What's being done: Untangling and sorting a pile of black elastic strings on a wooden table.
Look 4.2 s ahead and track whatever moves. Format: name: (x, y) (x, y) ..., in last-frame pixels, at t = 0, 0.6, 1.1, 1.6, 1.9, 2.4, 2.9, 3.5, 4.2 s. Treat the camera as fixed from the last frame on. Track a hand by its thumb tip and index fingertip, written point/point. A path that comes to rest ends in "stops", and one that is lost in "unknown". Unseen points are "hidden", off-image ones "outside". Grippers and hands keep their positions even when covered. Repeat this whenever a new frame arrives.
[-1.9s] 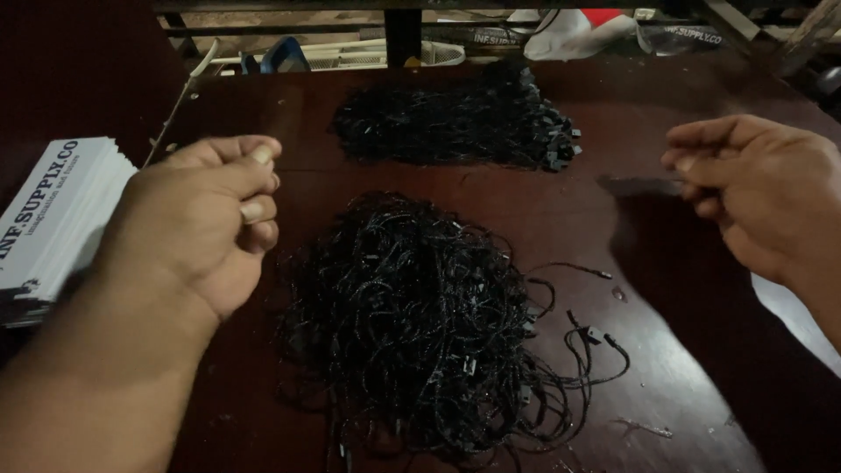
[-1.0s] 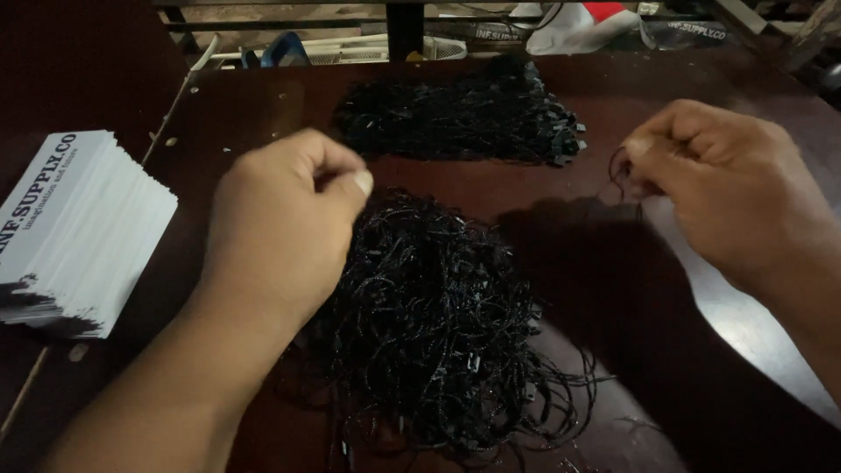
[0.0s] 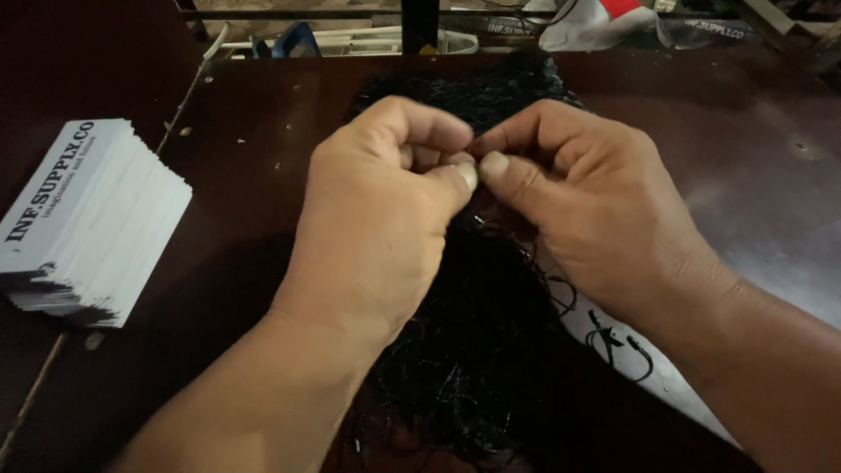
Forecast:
black elastic string: (474, 155) (525, 174) (507, 198) (534, 191) (601, 168) (561, 160) (526, 144) (486, 117) (453, 104)
left hand: (476, 167)/(478, 146) (467, 200)/(473, 228) (426, 210)/(444, 204) (395, 215)/(413, 204) (424, 170)/(390, 134) (471, 180)/(478, 209) (387, 143)/(374, 192) (368, 105)/(367, 129) (392, 94)/(386, 113)
right hand: (482, 162)/(471, 164) (569, 134)/(598, 128) (565, 180)/(541, 175) (601, 158)/(615, 172) (654, 131)/(633, 139) (660, 126)/(646, 116) (664, 112)/(670, 118) (605, 100)/(607, 102) (508, 101)/(504, 119)

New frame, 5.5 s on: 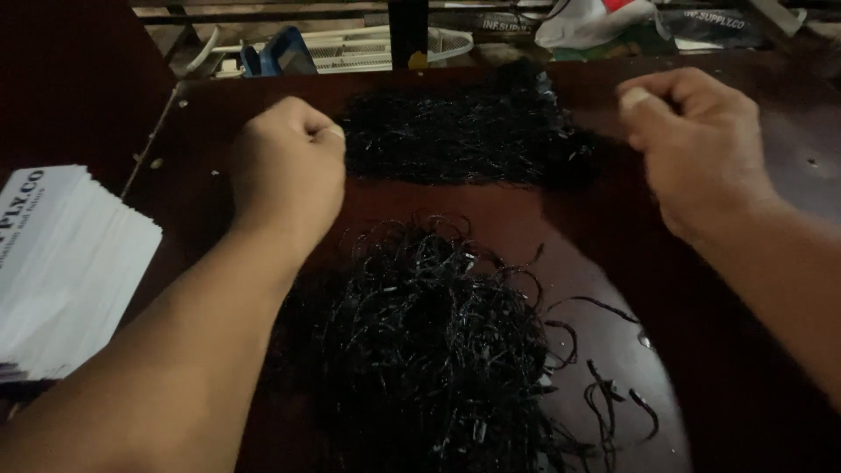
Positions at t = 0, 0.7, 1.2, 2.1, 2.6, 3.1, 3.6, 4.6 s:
tangled pile of black strings: (423, 352) (431, 362) (435, 361) (435, 358) (436, 364) (432, 367) (450, 372) (459, 364)
left hand: (317, 141)/(336, 150) (396, 255)/(388, 249) (385, 265)/(377, 271) (370, 273)/(364, 277) (371, 272)/(371, 268) (381, 301)/(375, 302) (461, 245)/(439, 264) (437, 269)/(432, 294)
right hand: (631, 95)/(621, 96) (695, 190)/(669, 184) (571, 310)/(552, 268) (570, 323)/(550, 256) (572, 317)/(550, 272) (577, 298)/(598, 297) (538, 282)/(540, 282) (566, 266)/(573, 279)

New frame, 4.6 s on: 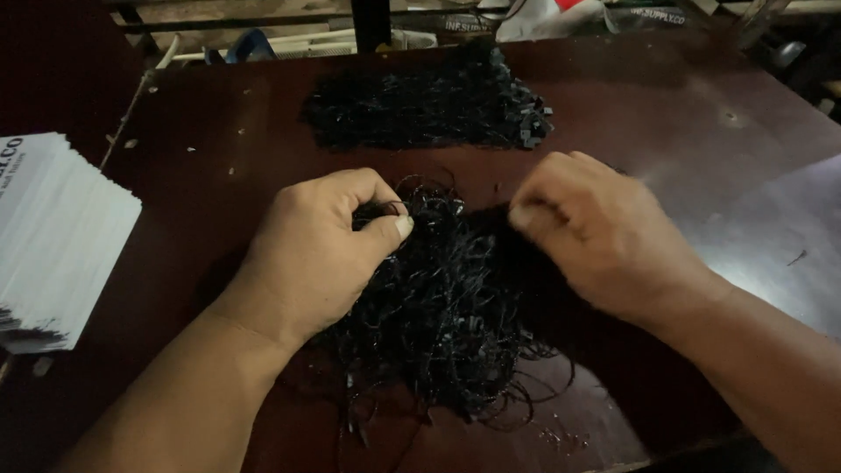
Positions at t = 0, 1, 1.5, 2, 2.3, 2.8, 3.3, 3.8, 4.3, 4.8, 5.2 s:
tangled pile of black strings: (431, 305) (472, 279) (484, 303) (470, 315) (468, 319) (472, 315) (464, 309) (484, 290) stops
black elastic string: hidden hidden hidden hidden hidden hidden hidden (570, 198) (582, 134) (565, 149) (573, 138)
left hand: (405, 220)/(402, 242) (472, 173)/(455, 153) (529, 198)/(535, 162) (530, 214)/(524, 184) (510, 217)/(521, 206) (516, 212)/(518, 205) (512, 191)/(513, 198) (480, 86)/(488, 72) (546, 160)/(558, 188) (485, 172)/(508, 175) (491, 187)/(507, 151)
right hand: (520, 209)/(527, 222) (566, 191)/(549, 179) (560, 191)/(541, 176) (587, 162)/(558, 163) (559, 219)/(547, 212) (566, 228)/(562, 232) (586, 212)/(602, 226) (620, 172)/(611, 178) (619, 116)/(615, 109) (657, 142)/(628, 131) (651, 99)/(633, 90)

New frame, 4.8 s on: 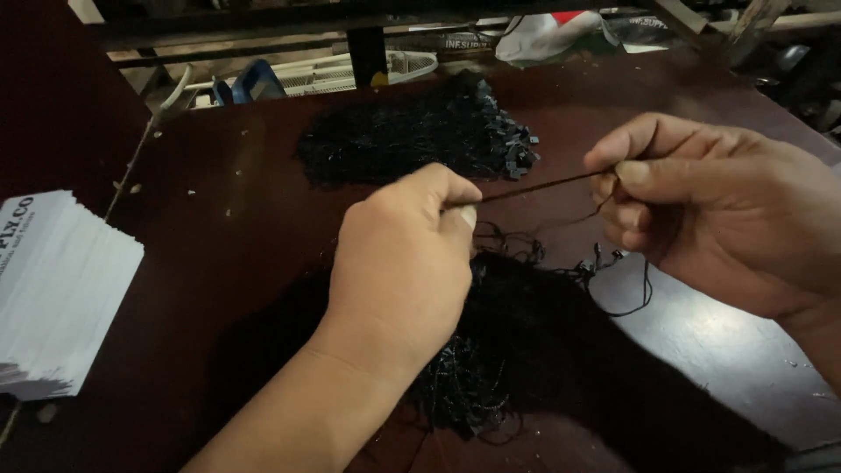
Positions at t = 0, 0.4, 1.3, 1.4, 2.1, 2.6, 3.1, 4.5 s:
black elastic string: (539, 187) (547, 176) (564, 157) (560, 153) (514, 200) (512, 175) (471, 150) (423, 136)
left hand: (460, 212)/(484, 213) (466, 227)/(483, 189) (416, 208)/(427, 171) (520, 173)/(469, 89) (376, 248)/(396, 249) (467, 189)/(460, 230) (350, 181)/(372, 178) (314, 145)/(326, 155)
right hand: (628, 176)/(600, 167) (622, 135)/(603, 127) (619, 82)/(610, 73) (576, 117)/(561, 115) (623, 166)/(611, 162) (554, 147)/(552, 145) (572, 126)/(567, 120) (518, 116)/(514, 120)

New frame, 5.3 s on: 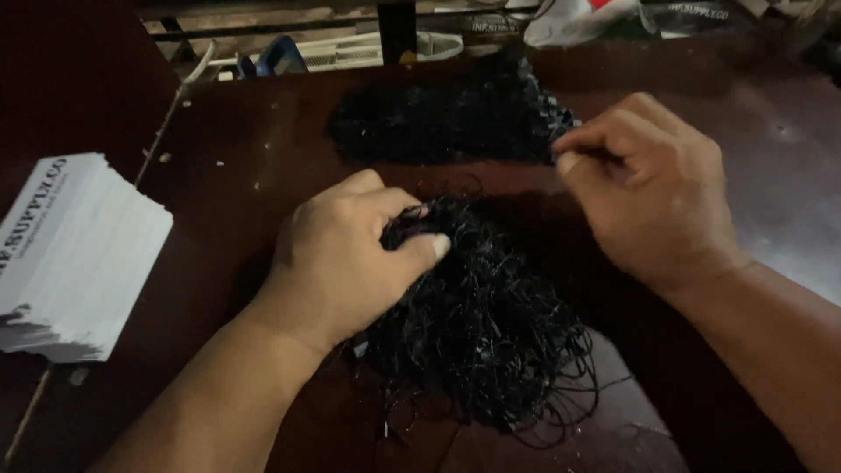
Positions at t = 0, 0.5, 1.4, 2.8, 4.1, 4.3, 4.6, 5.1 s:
tangled pile of black strings: (467, 315) (473, 316) (489, 324) (487, 341) (504, 340) stops
black elastic string: hidden hidden hidden (519, 206) (550, 203) (552, 191) (550, 193) (563, 187)
left hand: (441, 240)/(427, 230) (438, 235)/(427, 229) (437, 223)/(462, 210) (431, 232)/(463, 236) (554, 217)/(544, 249) (530, 193)/(531, 236) (545, 196)/(521, 253) (482, 245)/(502, 278)
right hand: (571, 154)/(563, 153) (509, 226)/(499, 218) (527, 198)/(514, 197) (552, 184)/(536, 181) (560, 176)/(552, 181) (573, 181)/(553, 189) (546, 220)/(524, 182) (648, 123)/(623, 122)

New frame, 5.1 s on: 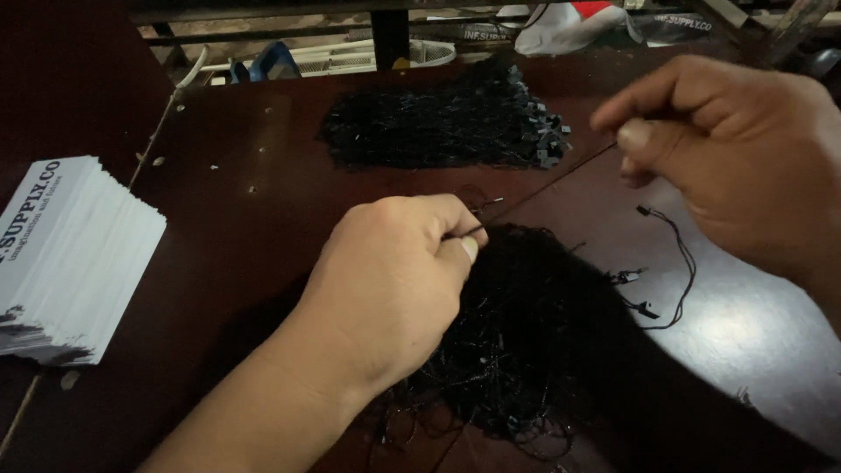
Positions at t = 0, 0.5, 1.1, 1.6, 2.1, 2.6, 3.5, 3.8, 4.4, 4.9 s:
black elastic string: (545, 185) (521, 223) (510, 200) (489, 216) (485, 193) (529, 174) (510, 174) (515, 168) (512, 205) (488, 184)
left hand: (467, 242)/(487, 274) (525, 177)/(532, 210) (425, 204)/(446, 224) (472, 178)/(497, 139) (368, 222)/(400, 219) (545, 184)/(546, 186) (473, 173)/(468, 223) (510, 189)/(502, 186) (499, 203)/(488, 231) (506, 192)/(516, 213)
right hand: (626, 124)/(603, 123) (490, 251)/(494, 228) (564, 186)/(551, 196) (500, 287)/(466, 233) (560, 172)/(530, 174) (524, 145)/(515, 152) (543, 161)/(535, 187) (512, 172)/(518, 179) (520, 189)/(537, 210) (491, 209)/(490, 192)

